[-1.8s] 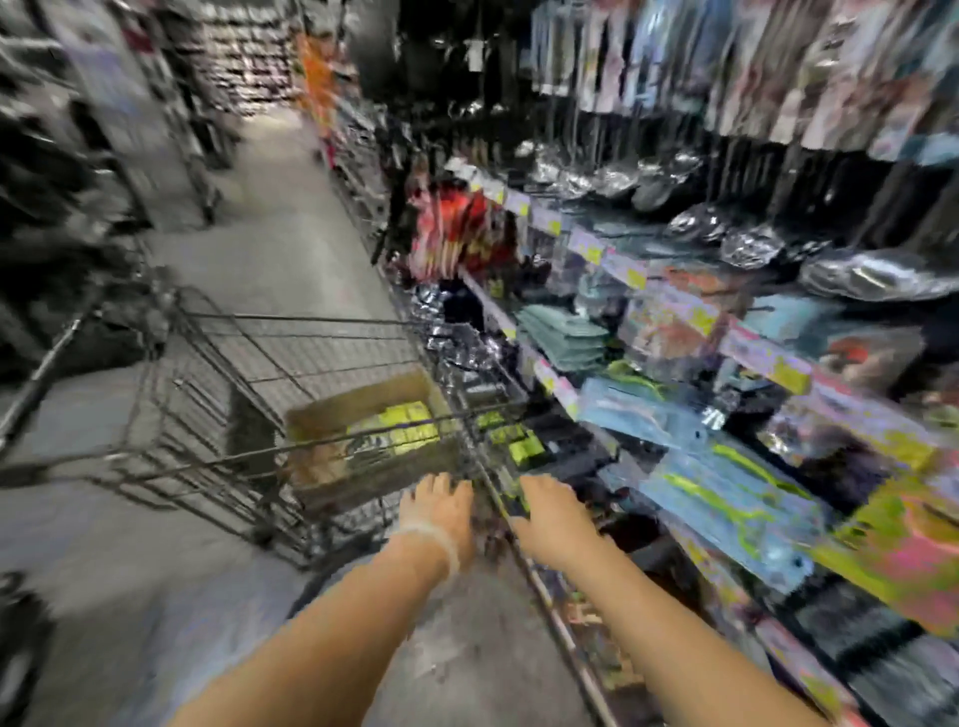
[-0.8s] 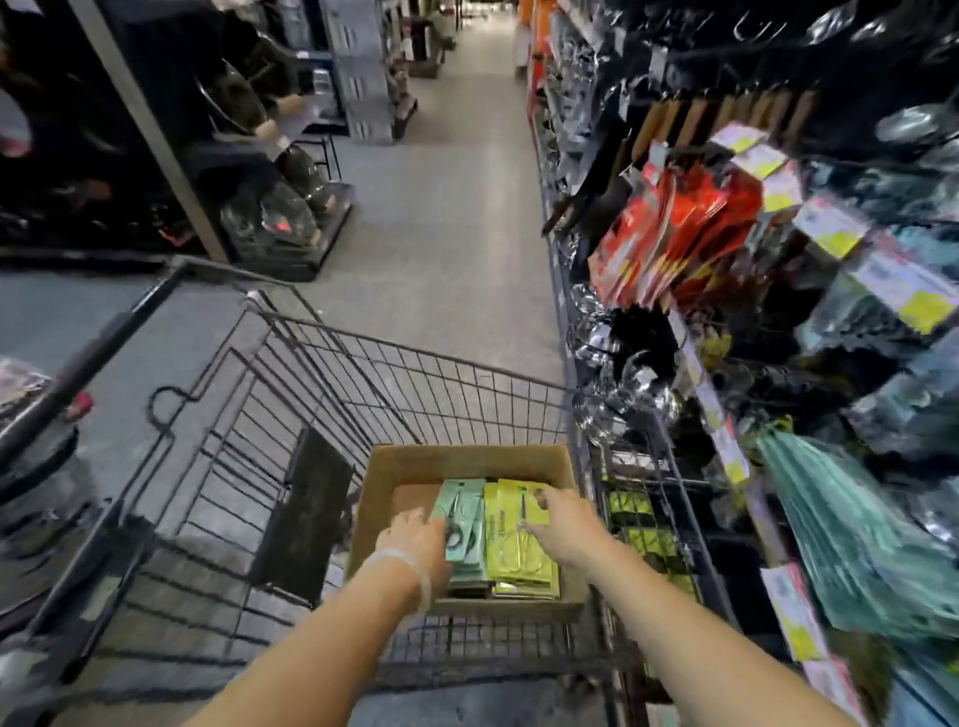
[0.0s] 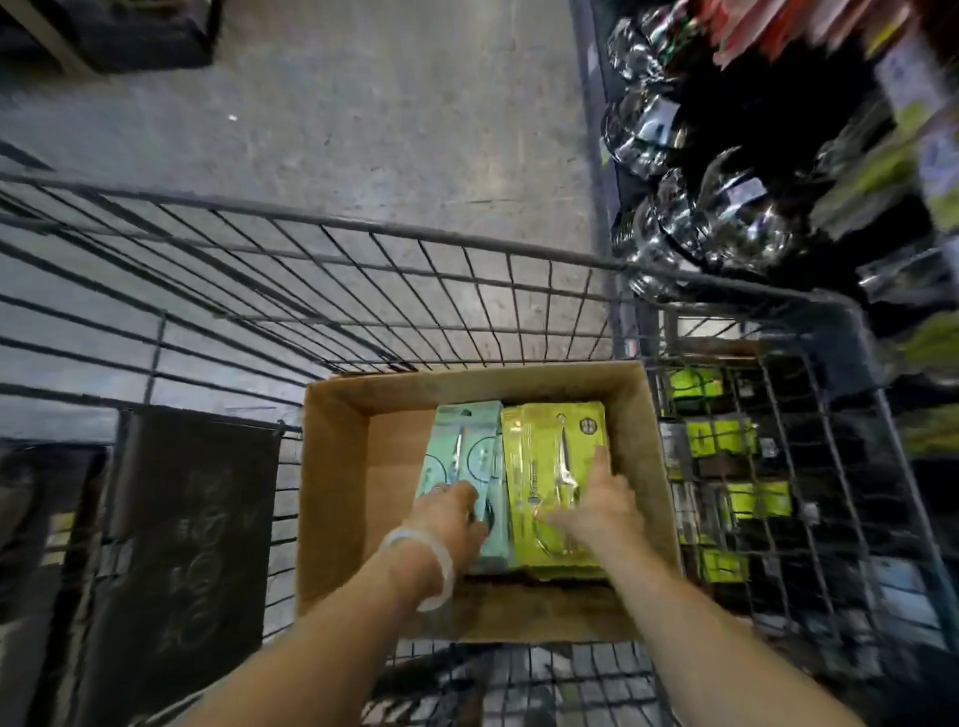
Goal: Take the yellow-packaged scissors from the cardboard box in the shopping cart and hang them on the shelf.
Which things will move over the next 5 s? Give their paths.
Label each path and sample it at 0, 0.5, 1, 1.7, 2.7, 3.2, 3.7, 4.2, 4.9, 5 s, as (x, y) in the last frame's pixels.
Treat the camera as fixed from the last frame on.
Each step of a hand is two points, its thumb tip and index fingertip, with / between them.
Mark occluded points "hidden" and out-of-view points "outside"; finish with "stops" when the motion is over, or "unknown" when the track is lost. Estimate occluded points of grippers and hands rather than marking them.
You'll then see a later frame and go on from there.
yellow-packaged scissors: (563, 483) (502, 478) (426, 498) (580, 456) hidden hidden hidden hidden hidden hidden
yellow-packaged scissors: hidden (578, 463) (557, 485) (833, 506) hidden hidden hidden hidden hidden hidden
left hand: (483, 519)/(481, 504) (520, 482)/(496, 477) (423, 496)/(418, 485) (587, 467)/(574, 438) unknown
right hand: (539, 511)/(607, 445) (484, 505)/(545, 442) (539, 507)/(598, 464) (771, 540)/(895, 527) unknown

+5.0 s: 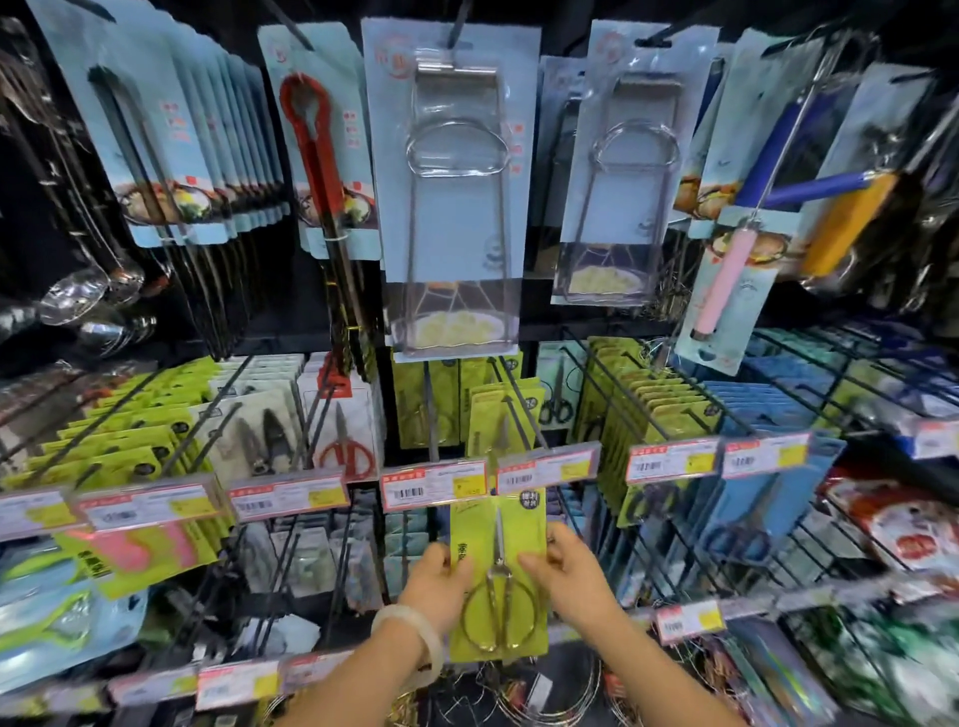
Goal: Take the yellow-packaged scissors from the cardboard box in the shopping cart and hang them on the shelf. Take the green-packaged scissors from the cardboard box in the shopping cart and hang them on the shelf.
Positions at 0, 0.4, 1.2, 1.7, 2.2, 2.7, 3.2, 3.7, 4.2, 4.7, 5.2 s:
yellow-packaged scissors: (499, 574) (542, 519) (523, 535) (529, 544) (519, 505) (503, 427) stops
left hand: (472, 552)/(471, 560) (513, 502)/(508, 526) (500, 515)/(501, 543) (502, 515)/(502, 543) (502, 494)/(503, 511) (343, 648)/(318, 608) outside unknown
right hand: (517, 557)/(521, 548) (565, 501)/(565, 494) (549, 516)/(543, 503) (555, 520)/(544, 507) (545, 482)/(543, 484) (374, 641)/(379, 606) outside unknown

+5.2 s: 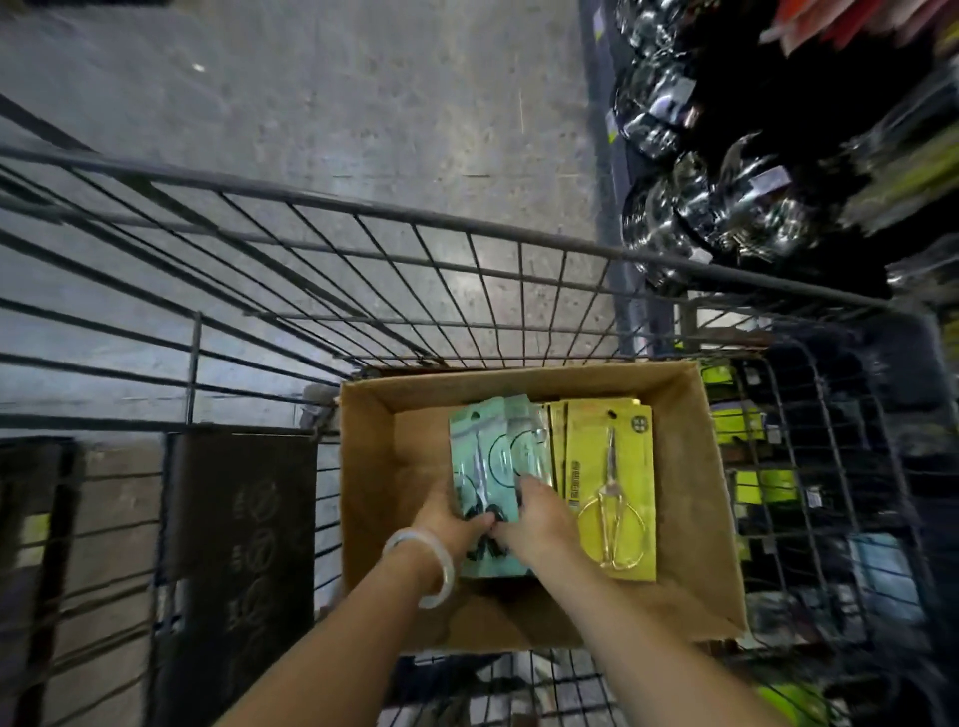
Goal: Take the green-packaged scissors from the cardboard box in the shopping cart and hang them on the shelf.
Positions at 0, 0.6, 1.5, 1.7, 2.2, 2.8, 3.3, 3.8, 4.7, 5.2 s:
green-packaged scissors: (487, 487) (475, 514) outside outside hidden hidden hidden hidden hidden hidden
green-packaged scissors: (524, 447) (511, 469) outside outside hidden hidden hidden hidden hidden hidden
left hand: (492, 519)/(466, 489) (465, 521)/(445, 510) outside unknown
right hand: (489, 520)/(513, 482) (513, 489)/(531, 501) outside unknown

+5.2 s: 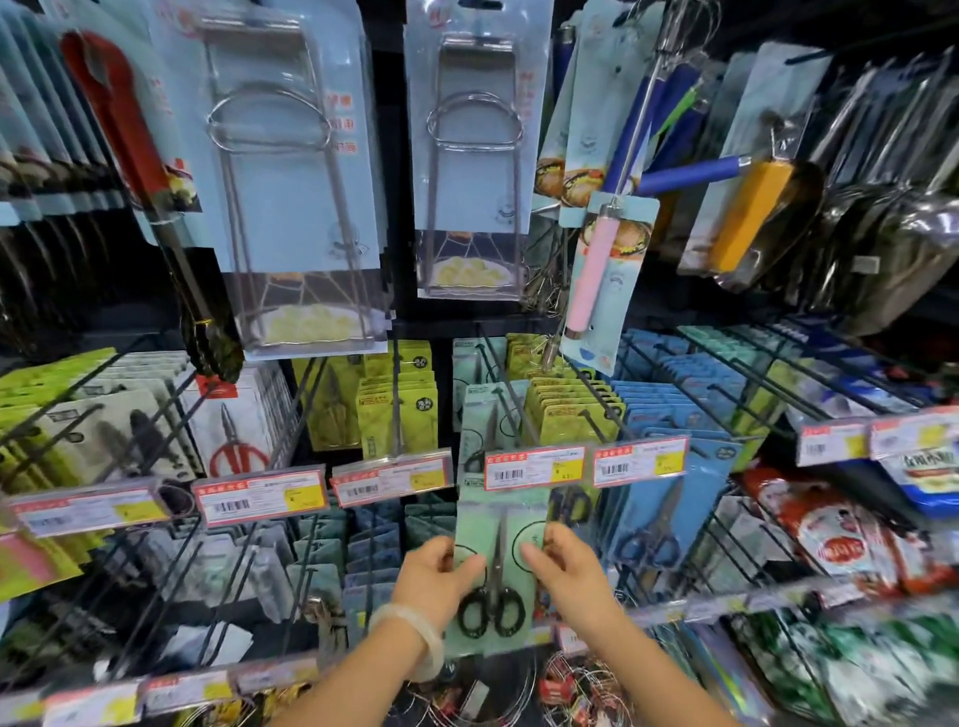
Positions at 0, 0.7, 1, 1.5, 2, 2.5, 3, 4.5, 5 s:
green-packaged scissors: (496, 567) (529, 540) (518, 508) (499, 442) stops
left hand: (483, 558)/(481, 561) (512, 530)/(504, 534) (499, 507)/(481, 502) (272, 634)/(258, 563) outside unknown
right hand: (518, 543)/(542, 564) (547, 501)/(549, 491) (534, 488)/(539, 500) (325, 583)/(330, 545) outside unknown

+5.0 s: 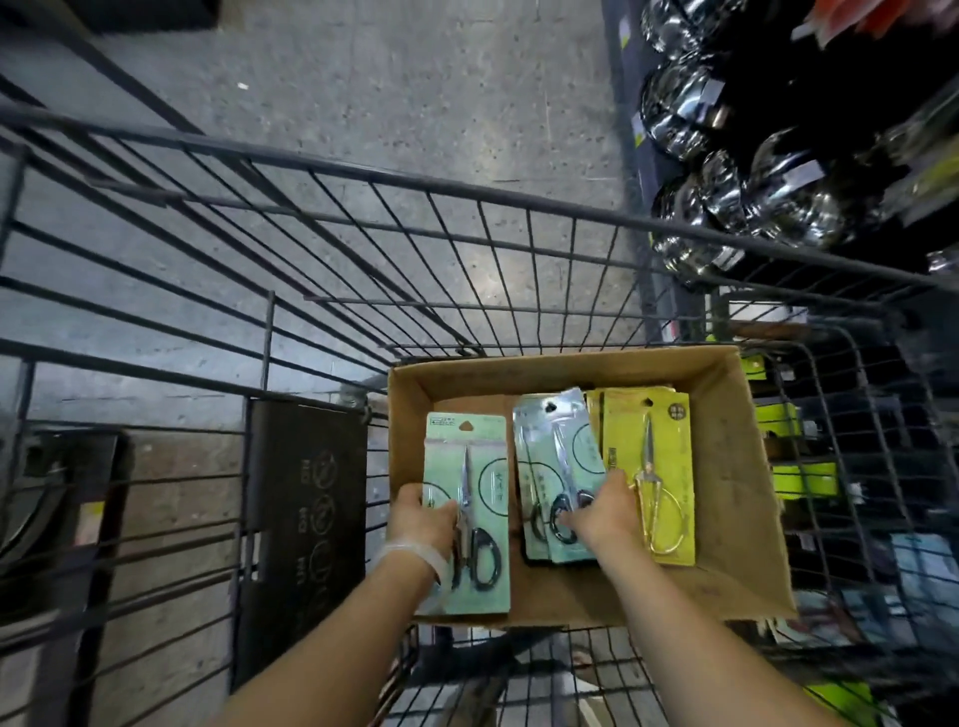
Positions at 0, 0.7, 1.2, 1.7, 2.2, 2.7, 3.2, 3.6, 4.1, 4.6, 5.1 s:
green-packaged scissors: (466, 513) outside hidden hidden hidden hidden hidden hidden hidden hidden hidden
green-packaged scissors: (566, 475) outside hidden hidden hidden hidden hidden hidden hidden hidden hidden
left hand: (452, 497)/(445, 491) outside/(958, 661) unknown
right hand: (556, 516)/(599, 482) outside unknown

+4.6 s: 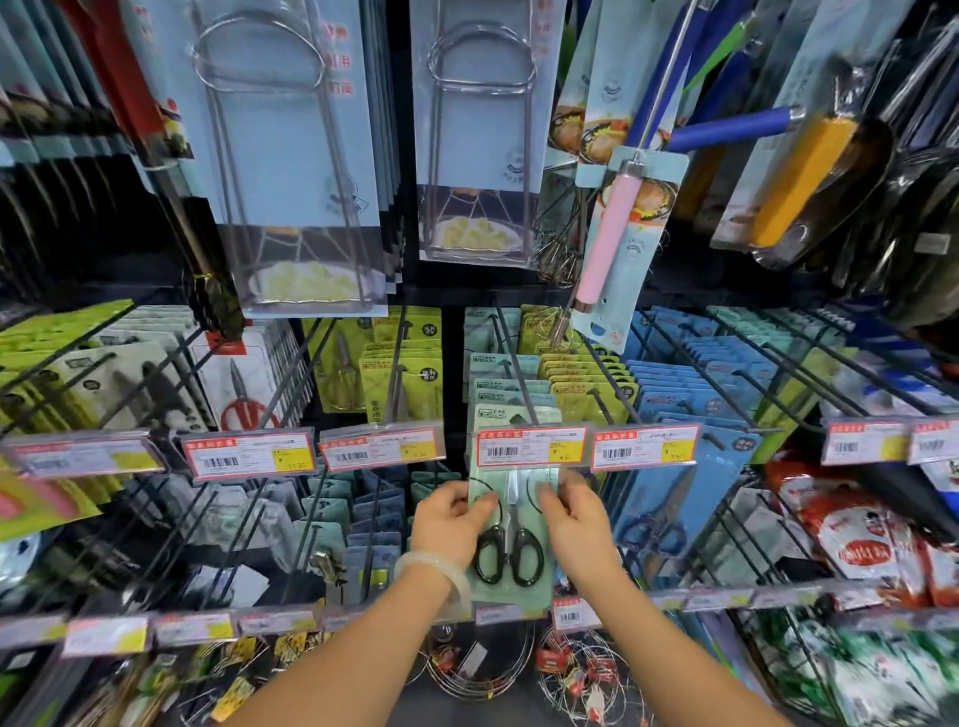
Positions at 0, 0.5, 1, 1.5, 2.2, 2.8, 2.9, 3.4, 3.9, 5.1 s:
green-packaged scissors: (512, 513) (504, 448) hidden hidden hidden hidden hidden hidden hidden hidden
left hand: (493, 494)/(491, 494) (348, 598)/(323, 522) outside unknown
right hand: (537, 483)/(543, 499) (399, 569)/(415, 525) outside outside outside outside outside outside outside outside

